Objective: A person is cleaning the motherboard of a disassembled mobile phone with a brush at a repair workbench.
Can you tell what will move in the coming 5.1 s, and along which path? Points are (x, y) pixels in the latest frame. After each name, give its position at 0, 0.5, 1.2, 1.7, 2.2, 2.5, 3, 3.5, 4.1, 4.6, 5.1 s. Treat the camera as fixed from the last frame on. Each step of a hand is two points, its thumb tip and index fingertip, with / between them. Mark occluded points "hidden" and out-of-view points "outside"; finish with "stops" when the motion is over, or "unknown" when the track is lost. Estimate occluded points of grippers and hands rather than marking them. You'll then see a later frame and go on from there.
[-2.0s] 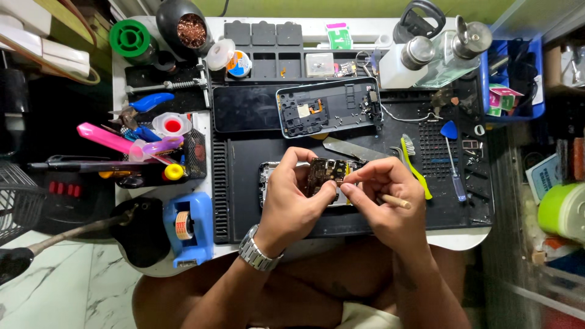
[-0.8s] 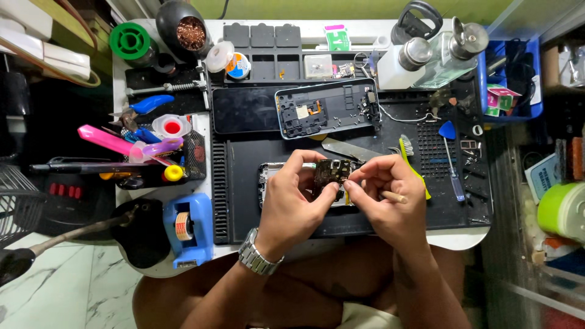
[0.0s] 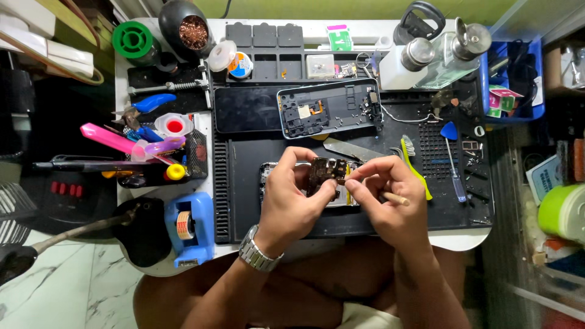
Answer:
phone motherboard: (329, 172) (334, 176) (328, 181) (329, 179) (328, 180) (329, 182) (325, 188) (325, 189) (321, 193) (326, 194) (322, 189)
thin wooden-handled brush: (384, 195) (397, 188) (431, 173) (401, 167) (398, 164) (392, 163) (374, 165) (377, 167) (368, 168) (375, 175) (383, 171)
left hand: (330, 183)/(319, 165) (318, 172)/(321, 151) (327, 199)/(330, 148) (316, 198)/(337, 156) (316, 194)/(336, 162) (317, 196)/(336, 161) (315, 199)/(312, 174) (317, 201)/(318, 169) (315, 200)/(313, 175) (316, 203)/(317, 175) (310, 201)/(305, 175)
right hand: (351, 180)/(359, 172) (370, 171)/(373, 161) (432, 171)/(421, 155) (399, 163)/(408, 147) (397, 161)/(414, 147) (398, 160)/(420, 142) (378, 164)/(393, 152) (387, 163)/(402, 155) (375, 161)/(389, 149) (383, 172)/(398, 161) (390, 170)/(409, 160)

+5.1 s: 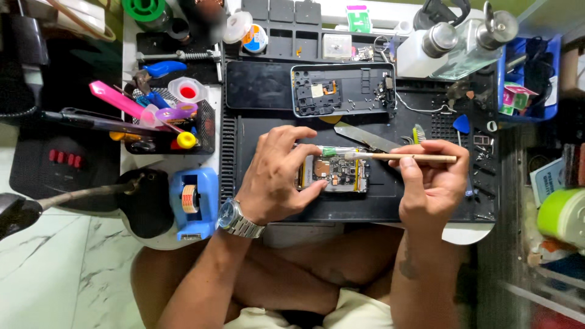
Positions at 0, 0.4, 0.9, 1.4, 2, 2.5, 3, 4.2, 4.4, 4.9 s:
thin wooden-handled brush: (399, 156) (401, 156) (381, 159) (381, 160) (402, 156) (395, 161) (408, 157) (410, 163) stops
right hand: (406, 155)/(426, 146) (410, 155)/(431, 148) (390, 155)/(408, 148) (389, 157)/(408, 154) (409, 154)/(429, 152) (399, 157)/(418, 154) (415, 153)/(435, 152) (412, 161)/(433, 155) (409, 160)/(430, 155) (408, 161)/(426, 160)

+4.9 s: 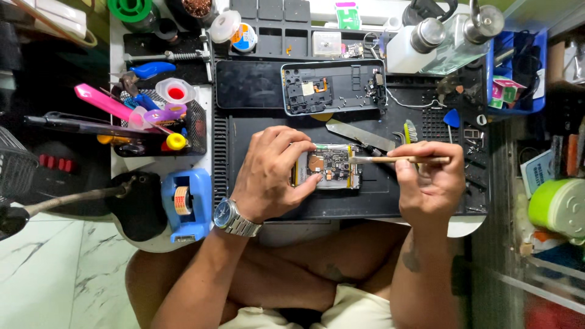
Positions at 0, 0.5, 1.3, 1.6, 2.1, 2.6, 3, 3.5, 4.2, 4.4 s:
thin wooden-handled brush: (399, 160) (386, 153) (366, 155) (377, 155) (387, 153) (386, 151) (375, 155) (371, 161) stops
right hand: (399, 156)/(416, 154) (389, 153)/(409, 148) (364, 155)/(381, 153) (377, 152)/(396, 152) (390, 151)/(408, 151) (388, 151)/(407, 151) (376, 155)/(392, 153) (372, 160)/(389, 157) (363, 160)/(381, 159) (368, 159)/(386, 159)

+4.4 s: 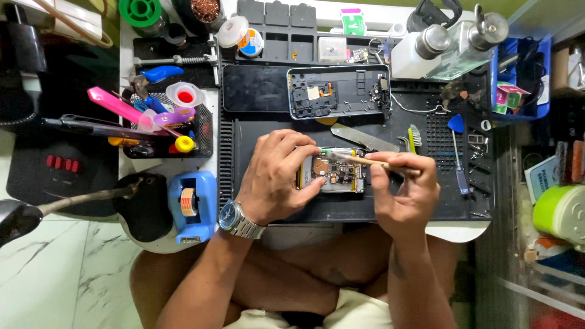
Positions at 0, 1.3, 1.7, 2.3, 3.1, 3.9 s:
thin wooden-handled brush: (373, 163) (364, 168) (363, 168) (368, 166) (359, 169) (362, 161)
right hand: (373, 163)/(391, 164) (364, 168)/(382, 168) (362, 167)/(380, 168) (370, 166)/(387, 166) (360, 168)/(376, 167) (364, 161)/(380, 160)

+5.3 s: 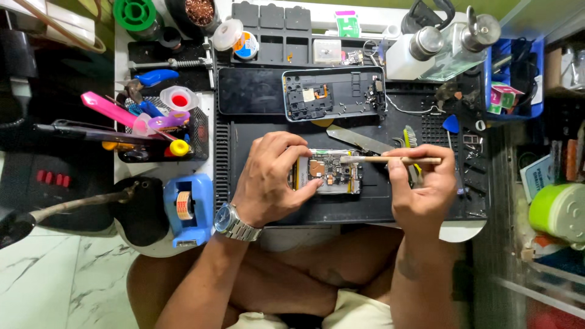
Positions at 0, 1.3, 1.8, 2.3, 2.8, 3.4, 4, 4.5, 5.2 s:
phone motherboard: (329, 171) (329, 170) (329, 170) (330, 170) (330, 170) (330, 170) (331, 171) (345, 154) (326, 148)
thin wooden-handled brush: (390, 160) (380, 168) (374, 168) (384, 160) (382, 159) (410, 155) (441, 157) (481, 149) (392, 168)
left hand: (317, 181)/(308, 157) (318, 181)/(309, 157) (317, 181)/(309, 157) (317, 181)/(309, 157) (318, 181)/(309, 157) (319, 181)/(310, 156) (320, 181)/(313, 159) (333, 153)/(326, 139) (309, 127)/(317, 118)
right hand: (392, 156)/(408, 157) (378, 166)/(396, 162) (378, 165)/(393, 162) (386, 157)/(402, 156) (381, 156)/(400, 156) (413, 151)/(433, 154) (452, 161)/(478, 143) (496, 147)/(529, 126) (361, 174)/(366, 149)

